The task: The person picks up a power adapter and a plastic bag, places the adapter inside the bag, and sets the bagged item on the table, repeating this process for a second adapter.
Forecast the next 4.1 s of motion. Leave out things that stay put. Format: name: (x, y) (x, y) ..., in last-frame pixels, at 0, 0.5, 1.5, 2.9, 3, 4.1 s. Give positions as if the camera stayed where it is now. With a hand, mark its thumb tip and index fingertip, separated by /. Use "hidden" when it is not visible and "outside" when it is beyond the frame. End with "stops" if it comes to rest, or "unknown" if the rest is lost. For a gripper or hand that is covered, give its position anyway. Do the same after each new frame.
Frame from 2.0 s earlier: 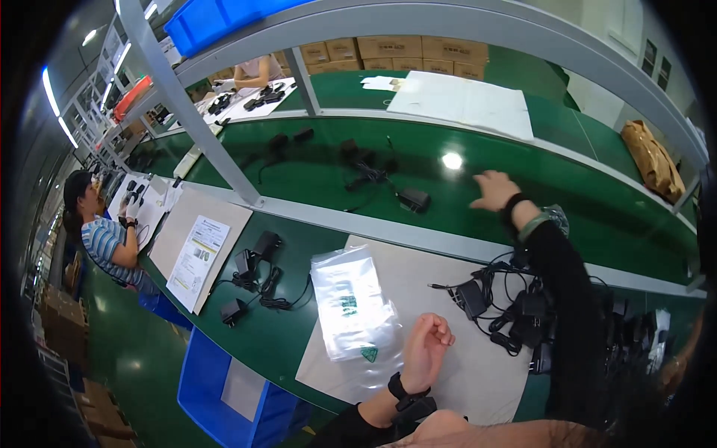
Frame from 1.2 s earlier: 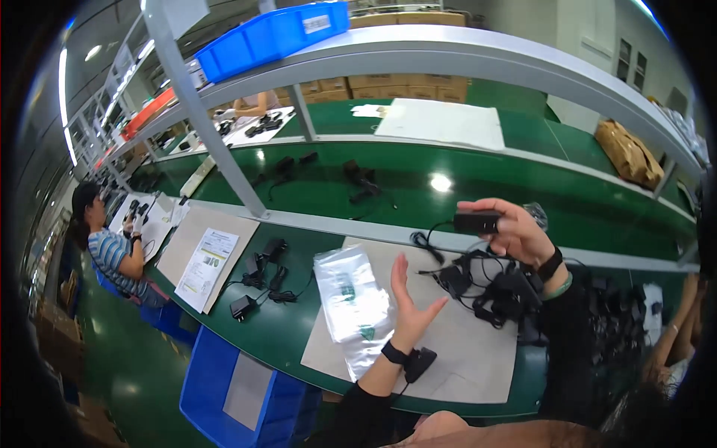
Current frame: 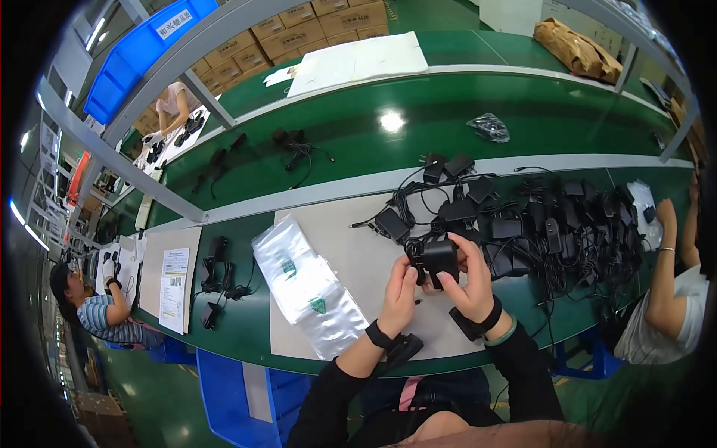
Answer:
black power adapter with cable: (439, 260) (437, 268) (431, 261) (436, 245) (434, 245) (418, 274)
left hand: (413, 269)/(421, 257) (414, 273)/(414, 253) (411, 272)/(406, 254) (427, 272)/(426, 267) (429, 273)/(427, 268) (357, 336)/(353, 330)
right hand: (444, 276)/(453, 237) (438, 282)/(452, 247) (437, 273)/(440, 232) (437, 260)/(445, 224) (436, 260)/(444, 225) (429, 288)/(411, 268)

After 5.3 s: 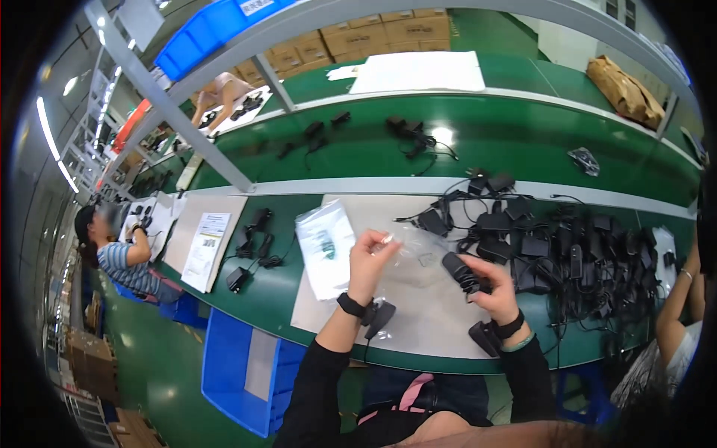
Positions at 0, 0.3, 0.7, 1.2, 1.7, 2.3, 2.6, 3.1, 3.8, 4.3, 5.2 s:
black power adapter with cable: (462, 271) (462, 268) (481, 256) (459, 276) (461, 271) (454, 261) (471, 260) (462, 266) (468, 252) (462, 259) (468, 255)
clear plastic bag: (419, 253) (448, 287) (440, 265) (449, 241) (434, 237) (441, 235) (457, 245) (462, 258) (461, 248) (461, 246) (469, 244)
left hand: (399, 245)/(393, 246) (444, 275)/(439, 275) (416, 258)/(417, 256) (433, 273)/(434, 267) (433, 273)/(434, 271) (453, 286)/(455, 282) (460, 286)/(463, 281) (459, 291)/(457, 285) (441, 271)/(441, 261) (445, 278)/(445, 277) (445, 278)/(445, 275)
right hand: (466, 295)/(462, 261) (464, 294)/(462, 259) (479, 288)/(488, 251) (458, 300)/(453, 270) (461, 283)/(462, 260) (462, 277)/(462, 256) (468, 273)/(472, 248) (462, 280)/(463, 251) (466, 273)/(471, 248) (460, 280)/(463, 260) (471, 267)/(475, 249)

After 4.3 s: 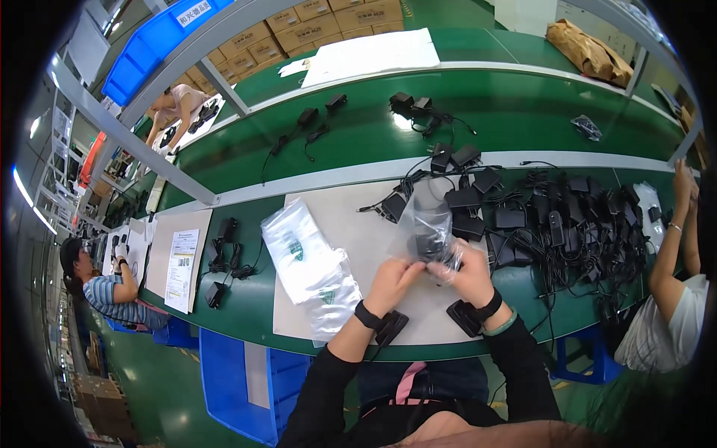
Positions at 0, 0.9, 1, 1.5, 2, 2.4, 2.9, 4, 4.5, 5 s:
black power adapter with cable: (432, 243) (438, 238) (439, 239) (442, 238) (438, 243) (427, 243) (419, 250) (412, 255) (394, 253) (402, 257)
clear plastic bag: (429, 230) (438, 227) (440, 228) (438, 231) (433, 235) (430, 243) (425, 253) (427, 253) (410, 245) (416, 251)
left hand: (419, 265)/(418, 263) (418, 265)/(419, 262) (424, 269)/(425, 265) (417, 263)/(417, 250) (430, 276)/(428, 272) (411, 258)/(407, 230) (423, 258)/(415, 239) (428, 264)/(416, 244) (410, 258)/(397, 241) (416, 264)/(407, 245)
right hand: (434, 265)/(434, 244) (443, 250)/(445, 230) (443, 249)/(445, 231) (444, 248)/(448, 228) (442, 249)/(441, 236) (432, 257)/(438, 236) (427, 269)/(429, 239) (439, 261)/(439, 246) (449, 257)/(444, 247) (454, 244)/(458, 234)

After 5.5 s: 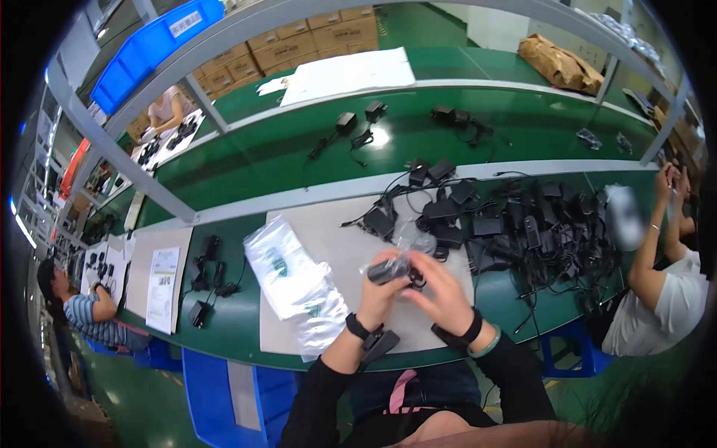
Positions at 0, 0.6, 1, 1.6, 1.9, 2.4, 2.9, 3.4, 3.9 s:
black power adapter with cable: (390, 270) (423, 123) (447, 129) stops
clear plastic bag: (401, 255) (421, 124) (447, 129) stops
black power adapter with cable: (444, 113) (444, 113) (450, 103) (476, 59) (475, 103) (429, 235) (431, 235) (426, 230) (419, 234)
left hand: (404, 279)/(395, 258) (347, 255)/(354, 254) (351, 267)/(354, 267) (376, 269)/(374, 263) (436, 253)/(415, 217) (392, 255)/(406, 250) (402, 263)/(407, 256) stops
right hand: (410, 289)/(417, 257) (419, 137)/(423, 118) (443, 127)/(446, 119) (471, 81)/(478, 69) (481, 129)/(466, 121) (436, 250)/(441, 219) (423, 259)/(433, 231) (420, 256)/(438, 212) (414, 274)/(422, 226)

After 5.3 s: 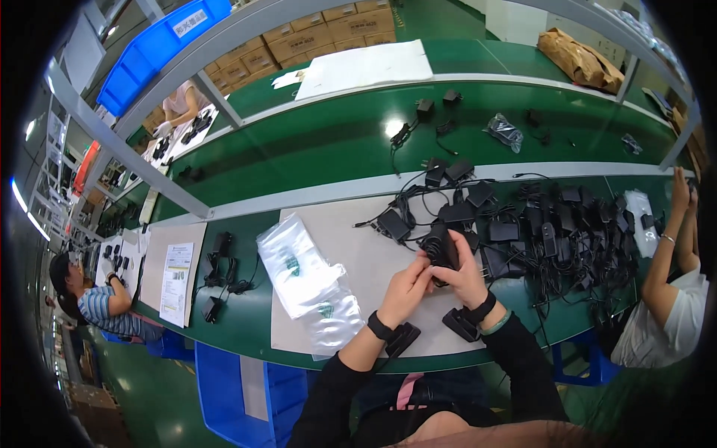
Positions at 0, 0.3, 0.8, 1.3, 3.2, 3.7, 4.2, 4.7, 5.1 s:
black power adapter with cable: (440, 249) (450, 247) (439, 253) (441, 250) (449, 243) (425, 280) (428, 268) (436, 253) (439, 248)
clear plastic bag: (328, 312) (328, 312) (335, 312) (354, 301) (402, 239) (407, 241) (399, 234) (406, 236) (412, 229)
clear plastic bag: hidden hidden (332, 316) (356, 310) (369, 271) stops
left hand: (431, 271)/(434, 270) (409, 301)/(414, 286) (331, 342)/(331, 330) (323, 277)/(328, 275) (396, 256)/(396, 253) (396, 255)/(395, 251) (392, 257)/(394, 253) (400, 262)/(403, 263) (406, 264)/(406, 263)
right hand: (435, 269)/(444, 231) (442, 262)/(452, 227) (431, 269)/(435, 235) (433, 265)/(439, 233) (434, 272)/(444, 229) (430, 289)/(437, 245) (428, 299)/(421, 254) (429, 271)/(445, 232) (435, 264)/(453, 229)

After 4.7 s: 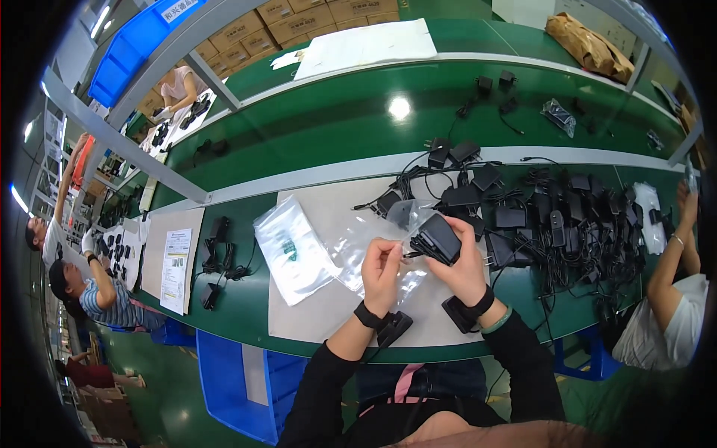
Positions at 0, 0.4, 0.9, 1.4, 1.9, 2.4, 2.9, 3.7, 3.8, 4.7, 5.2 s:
black power adapter with cable: (438, 240) (442, 235) (427, 245) (424, 250) (436, 234) (445, 222) (415, 235) (409, 228) (405, 226) (425, 238) (410, 230)
clear plastic bag: (407, 222) (413, 214) (401, 212) (407, 242) (414, 217) (428, 207) (400, 218) (404, 217) (401, 216) (418, 231) (407, 223)
left hand: (400, 249)/(404, 250) (407, 251)/(407, 250) (406, 249)/(405, 245) (400, 247)/(399, 244) (418, 256)/(417, 247) (419, 261)/(415, 250) (415, 244)/(411, 226) (438, 266)/(435, 255) (432, 259)/(434, 248) (423, 256)/(419, 247) (417, 255)/(409, 231)
right hand: (431, 259)/(448, 217) (437, 251)/(456, 215) (426, 262)/(427, 224) (427, 267)/(426, 230) (428, 255)/(442, 219) (439, 240)/(461, 205) (424, 260)/(435, 223) (436, 257)/(430, 228) (437, 257)/(429, 228) (429, 265)/(431, 228) (440, 256)/(431, 223)

